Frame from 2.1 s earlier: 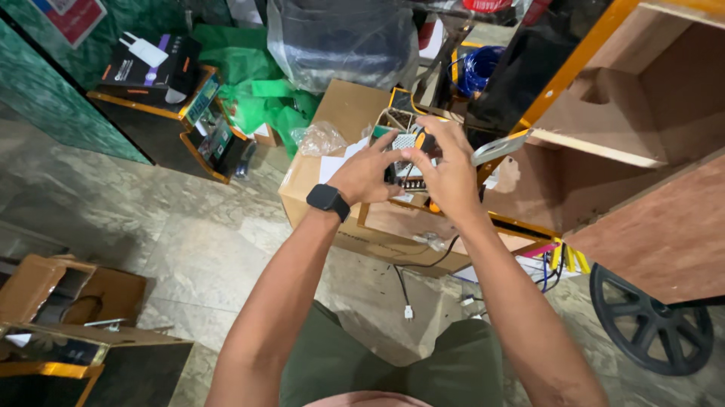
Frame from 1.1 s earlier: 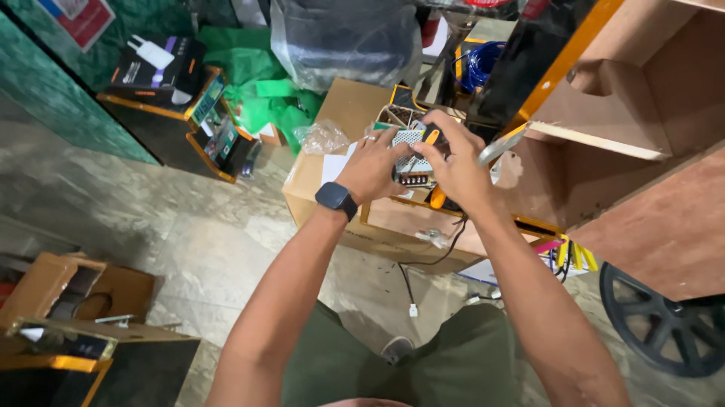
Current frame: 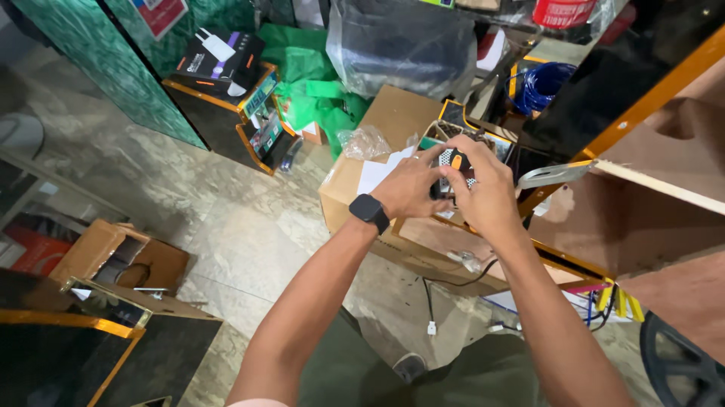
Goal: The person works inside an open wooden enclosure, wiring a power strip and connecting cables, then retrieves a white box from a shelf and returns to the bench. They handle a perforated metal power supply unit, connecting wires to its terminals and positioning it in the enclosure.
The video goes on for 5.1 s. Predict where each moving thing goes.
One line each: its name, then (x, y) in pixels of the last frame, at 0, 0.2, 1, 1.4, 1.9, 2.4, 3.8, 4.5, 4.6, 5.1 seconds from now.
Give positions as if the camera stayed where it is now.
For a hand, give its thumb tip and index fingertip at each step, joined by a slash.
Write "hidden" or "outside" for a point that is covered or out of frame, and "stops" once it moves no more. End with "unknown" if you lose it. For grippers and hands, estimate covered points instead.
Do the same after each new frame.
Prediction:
black and orange screwdriver: (457, 164) (469, 158) (480, 168) (469, 166) (470, 158) (463, 154) (476, 170) (476, 164) (474, 162) (469, 159)
right hand: (443, 167)/(452, 141) (455, 163)/(464, 140) (463, 171)/(477, 155) (453, 173)/(463, 155) (455, 146)/(456, 162) (451, 147)/(447, 143) (464, 180)/(470, 157) (458, 162)/(476, 144) (461, 161)/(473, 137) (463, 165)/(467, 136)

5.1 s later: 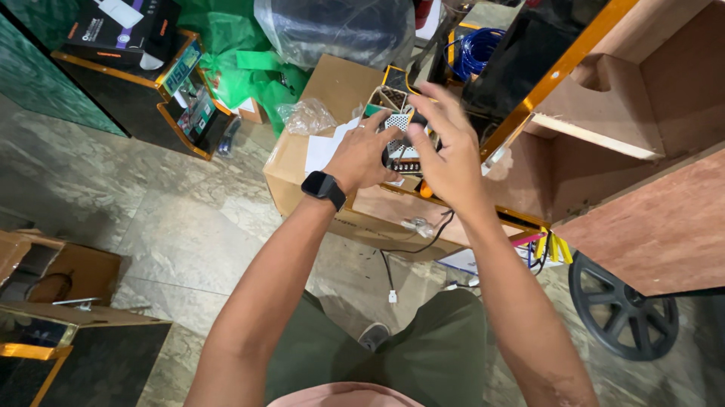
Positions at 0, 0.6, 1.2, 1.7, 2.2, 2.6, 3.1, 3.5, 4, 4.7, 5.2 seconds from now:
black and orange screwdriver: (416, 123) (411, 124) (413, 131) (416, 124) (414, 126) (426, 132) (429, 132) (424, 132) (426, 136) (424, 123) (432, 135)
right hand: (411, 130)/(412, 99) (417, 129)/(415, 109) (406, 124)/(413, 111) (422, 131)/(420, 106) (415, 135)/(413, 106) (417, 143)/(425, 111) (419, 141)/(428, 113) (413, 140)/(424, 113) (404, 124)/(422, 134) (408, 109)/(421, 106) (408, 135)/(418, 109)

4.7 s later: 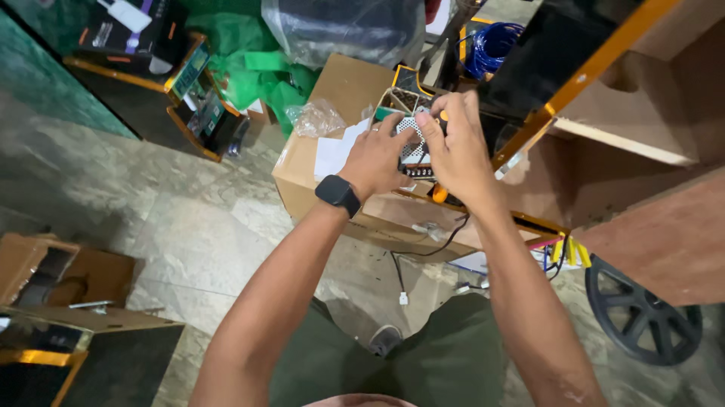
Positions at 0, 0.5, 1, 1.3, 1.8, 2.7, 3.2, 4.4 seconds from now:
black and orange screwdriver: (437, 127) (445, 139) (437, 126) (437, 132) (434, 137) (446, 140) (454, 138) (455, 134)
left hand: (408, 184)/(417, 131) (407, 180)/(412, 131) (407, 182)/(412, 134) (407, 181)/(413, 135) (408, 182)/(413, 133) (406, 183)/(411, 135) (405, 182)/(411, 138) (425, 180)/(409, 144)
right hand: (421, 113)/(433, 109) (421, 139)/(430, 112) (439, 125)/(442, 94) (438, 126)/(440, 104) (433, 131)/(432, 114) (427, 134)/(441, 117) (439, 147)/(452, 113) (444, 119)/(451, 131)

